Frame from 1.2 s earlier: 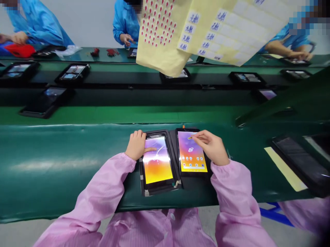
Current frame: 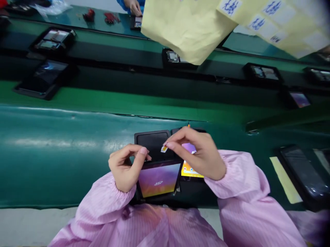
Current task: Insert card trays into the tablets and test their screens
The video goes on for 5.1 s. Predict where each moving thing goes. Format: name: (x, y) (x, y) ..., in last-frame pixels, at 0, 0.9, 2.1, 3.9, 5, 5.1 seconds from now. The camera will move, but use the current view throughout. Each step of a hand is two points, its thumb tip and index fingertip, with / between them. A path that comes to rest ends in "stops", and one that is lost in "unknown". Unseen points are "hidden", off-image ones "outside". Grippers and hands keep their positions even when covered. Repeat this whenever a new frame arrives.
tablet with colorful lit screen: (159, 180) (147, 184) (153, 176) (153, 157) (154, 145) (155, 145)
tablet with dark screen: (44, 77) (44, 77) (44, 77) (33, 149) (39, 146) (39, 146)
black foam tray: (44, 80) (44, 80) (44, 80) (34, 151) (41, 148) (41, 148)
small card tray with red tab: (164, 148) (147, 160) (149, 142) (146, 128) (148, 114) (148, 117)
left hand: (143, 150)/(146, 155) (141, 155)/(142, 163) (128, 152)/(138, 142) (56, 172)/(43, 168) (137, 128)/(138, 121) (139, 127)/(140, 121)
right hand: (170, 144)/(171, 148) (149, 166)/(147, 173) (167, 151)/(164, 140) (160, 155)/(167, 145) (156, 138)/(168, 126) (159, 138)/(171, 126)

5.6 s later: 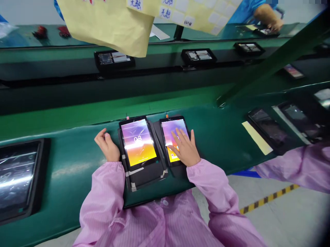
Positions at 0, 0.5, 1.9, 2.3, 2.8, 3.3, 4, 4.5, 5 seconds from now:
tablet with colorful lit screen: (176, 140) (176, 140) (179, 130) (179, 130) (179, 130) (179, 130) (179, 131) (180, 132) (176, 134)
black foam tray: (174, 146) (174, 146) (174, 146) (174, 146) (174, 146) (174, 146) (174, 146) (181, 137) (178, 140)
left hand: (106, 135)/(105, 130) (105, 135)/(105, 130) (106, 135)/(104, 131) (106, 135)/(104, 131) (106, 135)/(104, 131) (106, 135)/(104, 131) (139, 140)/(136, 127) (134, 145)/(135, 134) (110, 123)/(108, 114)
right hand: (168, 146)/(171, 132) (173, 168)/(175, 148) (160, 129)/(176, 123) (159, 139)/(169, 131) (156, 144)/(174, 133) (184, 131)/(184, 124) (183, 158)/(181, 140) (201, 151)/(204, 131) (202, 155)/(204, 138)

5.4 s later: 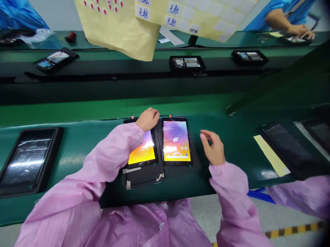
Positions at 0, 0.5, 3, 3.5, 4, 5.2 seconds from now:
tablet with colorful lit screen: (143, 146) (143, 146) (143, 146) (134, 144) (120, 147) (133, 147)
tablet with colorful lit screen: (176, 141) (178, 141) (181, 149) (167, 93) (176, 88) (176, 88)
black foam tray: (177, 145) (177, 145) (181, 155) (168, 98) (177, 93) (177, 93)
small card tray with orange tab: (171, 116) (171, 115) (183, 145) stops
left hand: (157, 114)/(158, 114) (166, 115)/(166, 119) unknown
right hand: (200, 135)/(199, 131) (171, 115)/(172, 117) (184, 178)/(205, 153) (171, 111)/(190, 94) (153, 151)/(159, 136) (224, 147)/(225, 144)

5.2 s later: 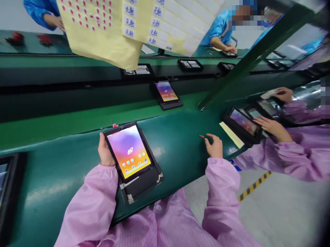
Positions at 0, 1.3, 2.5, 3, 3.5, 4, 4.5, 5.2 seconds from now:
tablet with colorful lit screen: (129, 152) (129, 153) (127, 152) (128, 152) (121, 150) (103, 151) (97, 153) (119, 156)
small card tray with red tab: (115, 126) (114, 127) (115, 127) (114, 127) (99, 133) (66, 152) (57, 159) (106, 133)
left hand: (101, 133)/(118, 128) (103, 134)/(119, 130) (102, 134)/(119, 130) (102, 134)/(119, 129) (84, 149)/(102, 135) (60, 177)/(68, 150) (51, 190)/(58, 155) (86, 146)/(108, 141)
right hand: (202, 135)/(202, 133) (142, 159)/(136, 150) (116, 172)/(115, 146) (124, 185)/(124, 160) (123, 167)/(127, 142) (105, 204)/(104, 170) (108, 192)/(114, 160) (107, 134)/(109, 133)

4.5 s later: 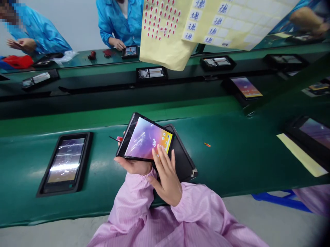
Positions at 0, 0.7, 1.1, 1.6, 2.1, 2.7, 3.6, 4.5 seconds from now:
tablet with colorful lit screen: (147, 141) (163, 137) (168, 140) (169, 139) (165, 150) (170, 160) (167, 120) (175, 95)
black foam tray with taped corners: (174, 157) (174, 157) (174, 157) (174, 157) (174, 157) (173, 165) (168, 123) (176, 98)
small card tray with red tab: (119, 139) (155, 125) (162, 135) (163, 136) (200, 115) (201, 146) (186, 129) (172, 137)
left hand: (115, 160)/(120, 137) (138, 133)/(150, 133) (146, 142)/(156, 137) (146, 142)/(157, 137) (141, 137)/(152, 141) (152, 143)/(148, 140) (167, 145)/(153, 121) unknown
right hand: (147, 176)/(153, 150) (157, 125)/(156, 125) (165, 134)/(164, 136) (166, 136)/(167, 136) (205, 111)/(204, 112) (203, 144)/(203, 146) (188, 126)/(187, 129) (174, 136)/(175, 136)

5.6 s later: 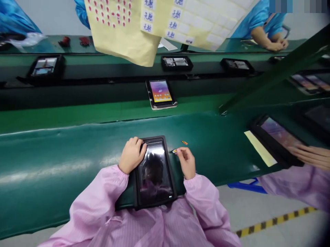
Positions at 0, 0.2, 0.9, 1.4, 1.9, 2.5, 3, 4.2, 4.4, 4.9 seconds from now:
tablet with dark screen: (154, 172) (155, 172) (155, 178) (150, 180) (149, 180) (148, 181) (147, 182) (147, 160) (143, 148) (144, 148)
black foam tray: (154, 174) (155, 174) (142, 173) stops
small card tray with red tab: (175, 151) (182, 151) stops
small card tray with orange tab: (185, 143) (185, 143) (184, 135) (147, 151) (143, 155) (143, 158) (143, 159) (136, 130) (137, 119) (135, 123)
left hand: (146, 145)/(143, 146) (145, 142)/(142, 147) (154, 154)/(152, 158) (137, 153)/(141, 157) (136, 154)/(139, 157) (136, 155)/(139, 157) (136, 155)/(139, 157) (123, 137)/(130, 131) (123, 126)/(131, 122) (125, 132)/(127, 128)
right hand: (178, 150)/(177, 152) (182, 148)/(184, 148) (183, 137)/(184, 136) (146, 152)/(140, 143) (143, 157)/(140, 155) (140, 159)/(143, 156) (141, 158)/(145, 162) (156, 156)/(161, 140) (152, 143)/(158, 130) (156, 150)/(166, 135)

